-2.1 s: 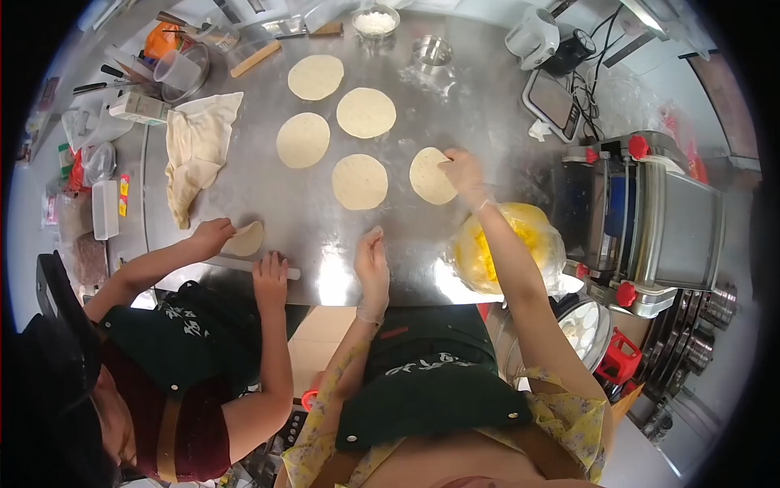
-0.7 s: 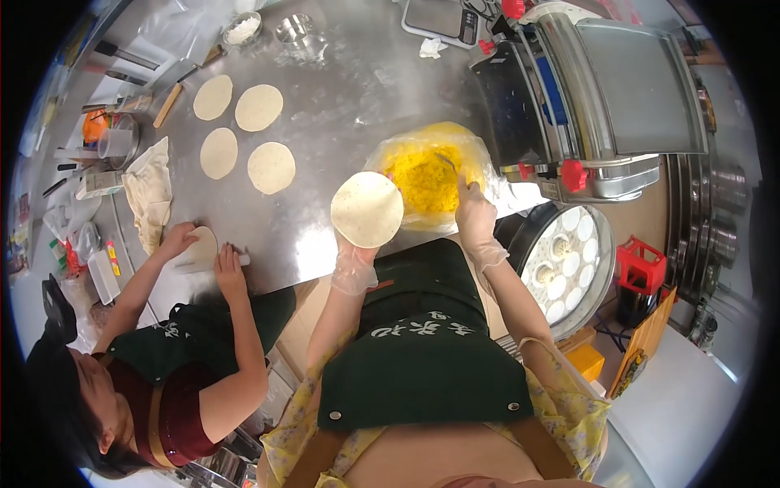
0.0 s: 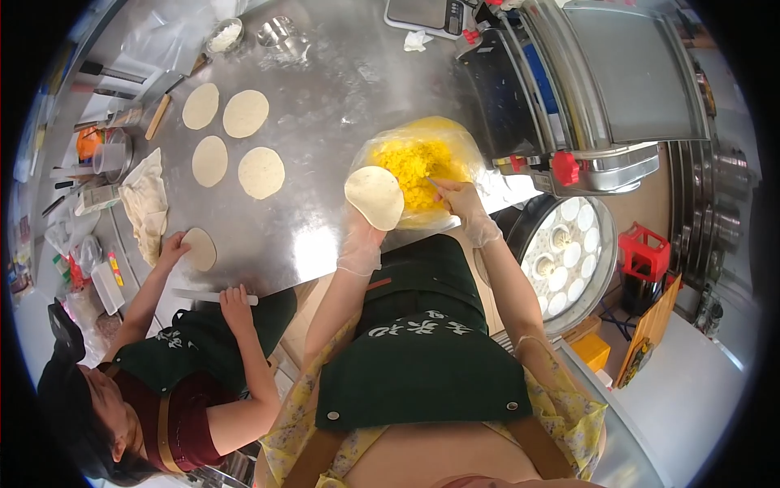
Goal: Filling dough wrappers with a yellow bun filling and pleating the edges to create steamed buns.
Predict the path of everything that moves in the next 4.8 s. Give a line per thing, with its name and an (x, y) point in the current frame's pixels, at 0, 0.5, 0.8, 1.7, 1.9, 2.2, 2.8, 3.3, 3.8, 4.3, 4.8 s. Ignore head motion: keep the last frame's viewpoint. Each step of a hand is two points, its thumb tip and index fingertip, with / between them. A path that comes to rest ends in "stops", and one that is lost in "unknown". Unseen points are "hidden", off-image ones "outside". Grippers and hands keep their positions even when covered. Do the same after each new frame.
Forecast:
round dough wrapper / bun: (374, 196) (417, 174) (411, 179) (378, 183) (380, 185) (383, 184) (413, 175) (396, 177) (374, 182) (390, 184) (421, 175)
metal spoon: (433, 182) (427, 183) (437, 183) (451, 182) (439, 177) (439, 179) (429, 181) (448, 174) (428, 178) (440, 184) (427, 183)
left hand: (355, 180)/(375, 170) (398, 156)/(419, 148) (396, 156)/(418, 148) (361, 163)/(378, 155) (360, 164)/(379, 156) (367, 165)/(382, 156) (396, 154)/(417, 148) (379, 154)/(399, 148) (354, 158)/(371, 154) (370, 161)/(391, 156) (399, 152)/(423, 147)
right hand: (438, 191)/(433, 183) (446, 219)/(440, 194) (448, 214)/(447, 192) (453, 192)/(447, 180) (444, 187)/(437, 174) (451, 194)/(442, 183) (442, 217)/(440, 188) (463, 205)/(459, 183) (434, 191)/(433, 186) (449, 199)/(443, 189) (434, 219)/(434, 191)

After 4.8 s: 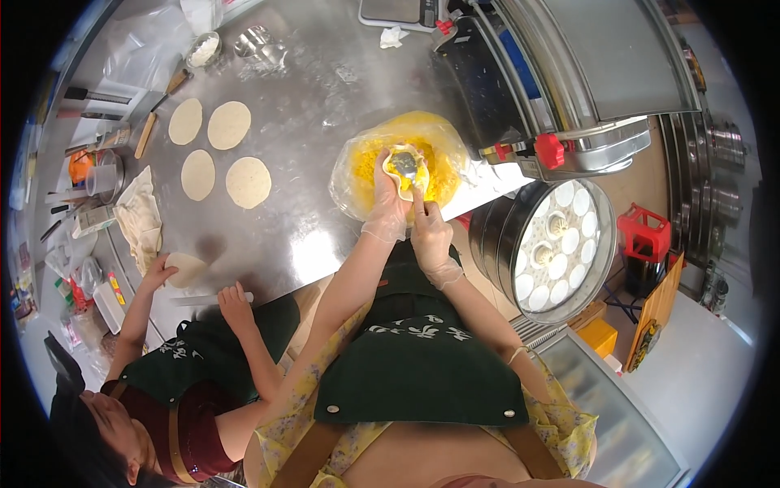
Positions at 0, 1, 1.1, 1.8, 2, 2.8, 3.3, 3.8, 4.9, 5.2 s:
round dough wrapper / bun: (406, 172) (400, 171) (399, 171) (382, 172) (372, 172) (388, 167) (383, 170) (382, 171) (385, 187) (387, 188)
metal spoon: (412, 179) (423, 171) (423, 171) (433, 175) (432, 180) (408, 174) (433, 167) (423, 164) stops
left hand: (382, 150)/(406, 144) (379, 148)/(400, 142) (379, 148)/(399, 142) (362, 150)/(379, 144) (353, 149)/(370, 144) (365, 147)/(384, 140) (360, 150)/(378, 142) (357, 148)/(376, 140) (356, 161)/(382, 149) (361, 162)/(390, 147)
right hand: (422, 215)/(420, 187) (432, 208)/(429, 181) (433, 207)/(431, 181) (444, 205)/(444, 184) (435, 197)/(434, 179) (424, 211)/(418, 184) (439, 205)/(440, 177) (410, 198)/(416, 182) (419, 200)/(419, 186) (418, 203)/(420, 190)

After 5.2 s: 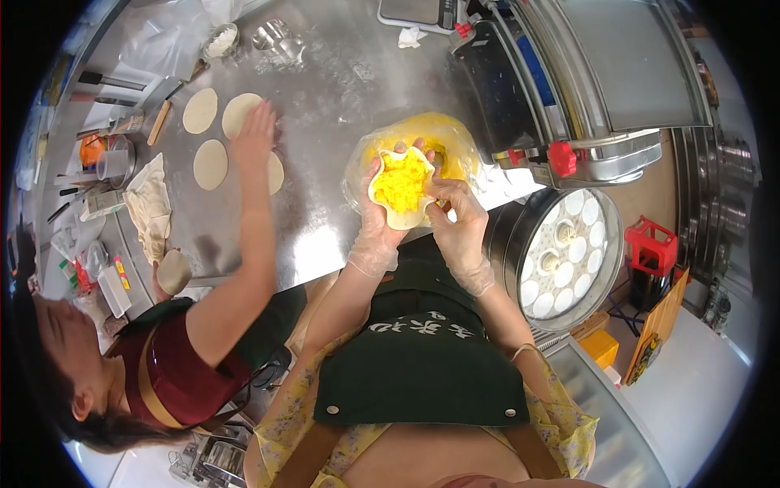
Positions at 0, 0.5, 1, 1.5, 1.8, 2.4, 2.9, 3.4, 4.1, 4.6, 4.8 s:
round dough wrapper / bun: (401, 187) (407, 191) (412, 193) (415, 194) (414, 194) (418, 193) (416, 192) (415, 189) (413, 184) (411, 186) (414, 175)
left hand: (376, 159)/(406, 147) (382, 162)/(413, 153) (389, 158)/(423, 151) (398, 156)/(430, 156) (402, 157)/(433, 155) (431, 189)/(428, 165) (431, 180)/(433, 168) (431, 174)/(434, 167) (424, 172)/(438, 162) (428, 175)/(435, 163) (412, 172)/(421, 151)
right hand: (431, 203)/(434, 190) (438, 206)/(440, 188) (443, 203)/(444, 184) (445, 202)/(444, 183) (445, 202)/(444, 183) (445, 202)/(448, 184) (441, 203)/(439, 185) (439, 198)/(436, 183) (439, 191)/(436, 178) stops

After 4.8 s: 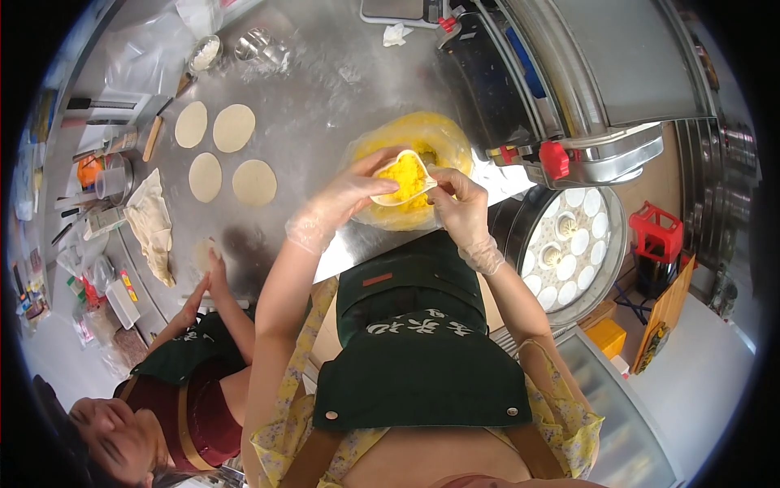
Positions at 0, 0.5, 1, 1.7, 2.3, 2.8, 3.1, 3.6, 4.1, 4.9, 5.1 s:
left hand: (399, 179)/(409, 155) (404, 187)/(401, 161) (406, 179)/(409, 159) (408, 186)/(421, 164) (402, 178)/(404, 151) (407, 177)/(406, 154) (408, 178)/(408, 154) (404, 170)/(410, 156) (413, 184)/(423, 166) (403, 181)/(405, 157) (397, 180)/(404, 160)
right hand: (428, 192)/(425, 177) (419, 200)/(419, 184) (418, 200)/(420, 175) (423, 201)/(419, 185) (423, 197)/(427, 182) (419, 199)/(420, 186) (425, 198)/(426, 181) (423, 204)/(425, 192) (424, 206)/(423, 188) (420, 208)/(421, 194) (417, 209)/(419, 197)

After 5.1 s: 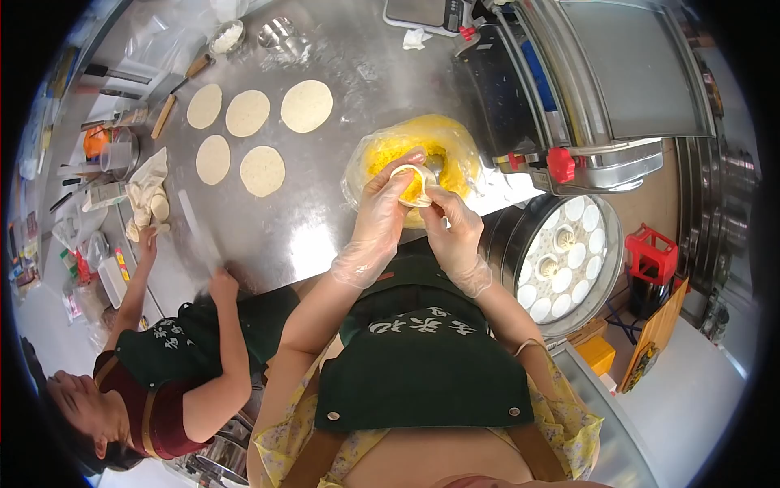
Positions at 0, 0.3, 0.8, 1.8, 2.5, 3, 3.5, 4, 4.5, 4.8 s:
round dough wrapper / bun: (412, 185) (410, 189) (419, 191) (409, 187) (415, 183) (407, 176) (421, 187) (444, 207) (434, 188) (441, 209)
left hand: (410, 175)/(417, 156) (412, 177)/(419, 162) (418, 191)/(431, 164) (415, 187)/(416, 158) (414, 184)/(420, 154) (381, 164)/(410, 142) (400, 147)/(436, 160) (435, 156)/(481, 182) (374, 177)/(436, 151) (403, 147)/(467, 171)
right hand: (425, 206)/(429, 193) (422, 208)/(428, 194) (428, 205)/(431, 194) (424, 199)/(426, 185) (423, 195)/(426, 187) (428, 192)/(429, 185) (441, 207)/(444, 196) (460, 222)/(460, 207) (440, 206)/(452, 177) (455, 217)/(454, 203)

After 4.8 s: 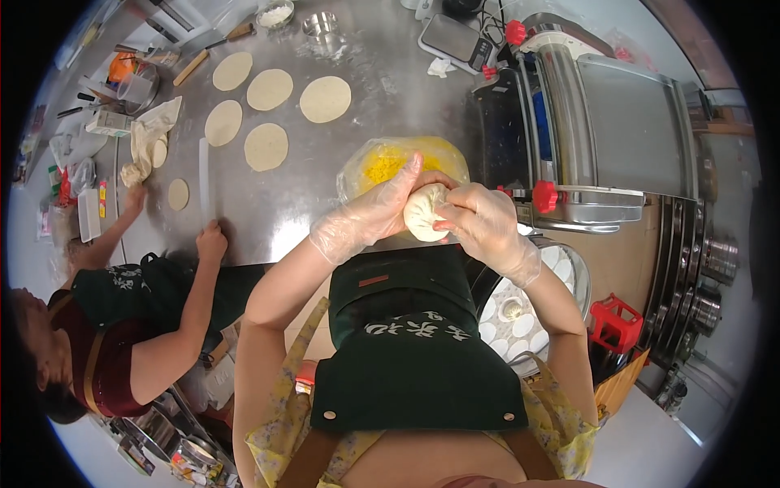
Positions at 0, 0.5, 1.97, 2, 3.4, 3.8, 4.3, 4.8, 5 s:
round dough wrapper / bun: (428, 212) (432, 198) (384, 228) (372, 229) (322, 228) stops
left hand: (408, 148)/(459, 186) (384, 167)/(445, 164) (329, 180)/(332, 153) (312, 183)/(316, 156) (298, 249)/(314, 211) (298, 249)/(308, 213) (297, 255)/(311, 214) (304, 245)/(319, 215) (305, 240)/(318, 214)
right hand: (440, 223)/(443, 206) (447, 207)/(457, 192) (362, 237)/(393, 205) (350, 240)/(376, 206) (335, 243)/(347, 208) unknown

